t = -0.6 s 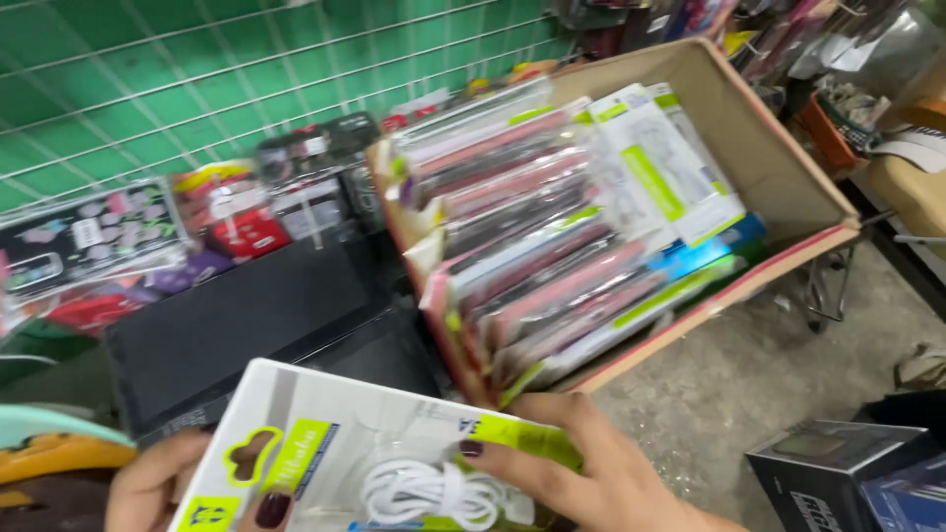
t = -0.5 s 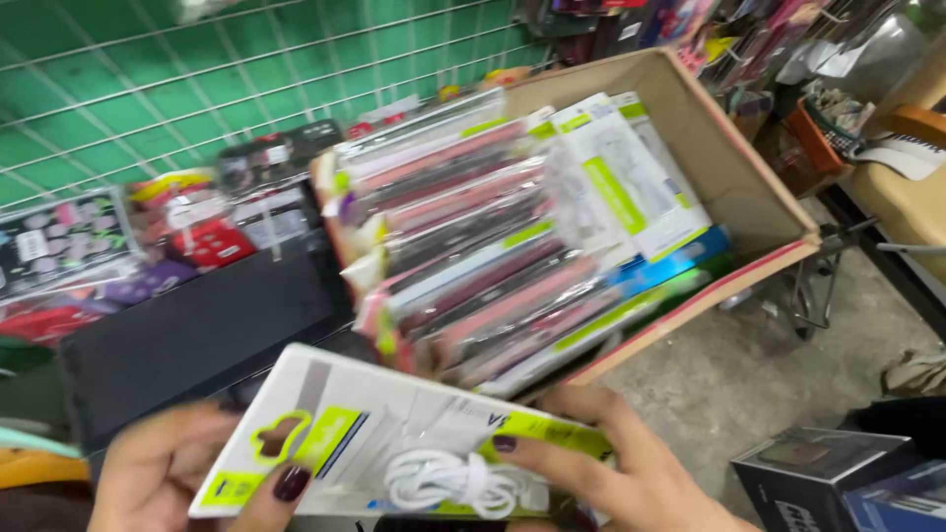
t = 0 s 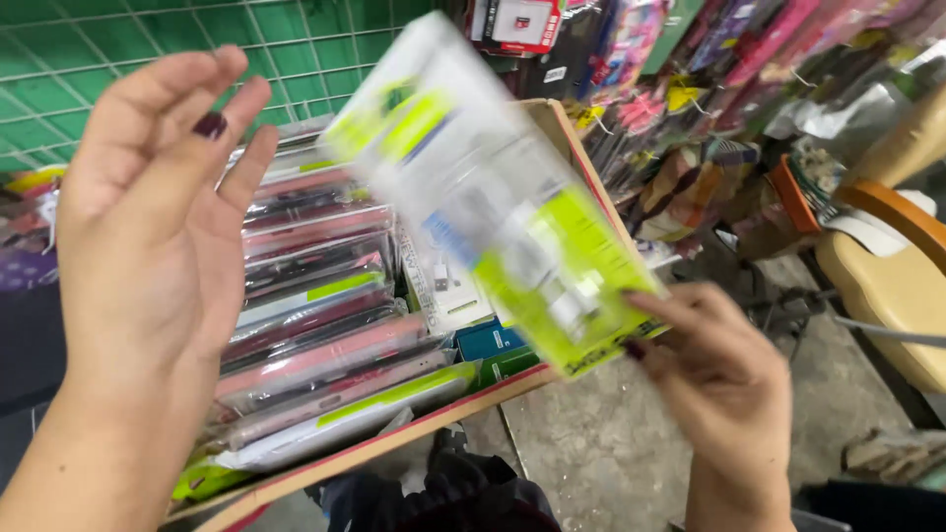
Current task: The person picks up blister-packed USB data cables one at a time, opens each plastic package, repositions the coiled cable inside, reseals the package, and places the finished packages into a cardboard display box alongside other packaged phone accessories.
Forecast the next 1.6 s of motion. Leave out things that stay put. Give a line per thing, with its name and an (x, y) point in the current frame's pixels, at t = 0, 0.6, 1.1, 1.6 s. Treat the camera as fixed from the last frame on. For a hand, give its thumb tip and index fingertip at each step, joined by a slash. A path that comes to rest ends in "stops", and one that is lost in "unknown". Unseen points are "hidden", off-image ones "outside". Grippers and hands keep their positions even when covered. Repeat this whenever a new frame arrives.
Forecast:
white and lime-green blister-packed USB cable: (495, 207) (480, 231) (494, 214) (516, 225)
left hand: (219, 146)/(205, 77) (503, 312)/(497, 236) (503, 294)/(491, 209) (479, 335)/(468, 285)
right hand: (627, 371)/(614, 314) (552, 331)/(543, 276) (538, 294)/(512, 218) (557, 312)/(532, 241)

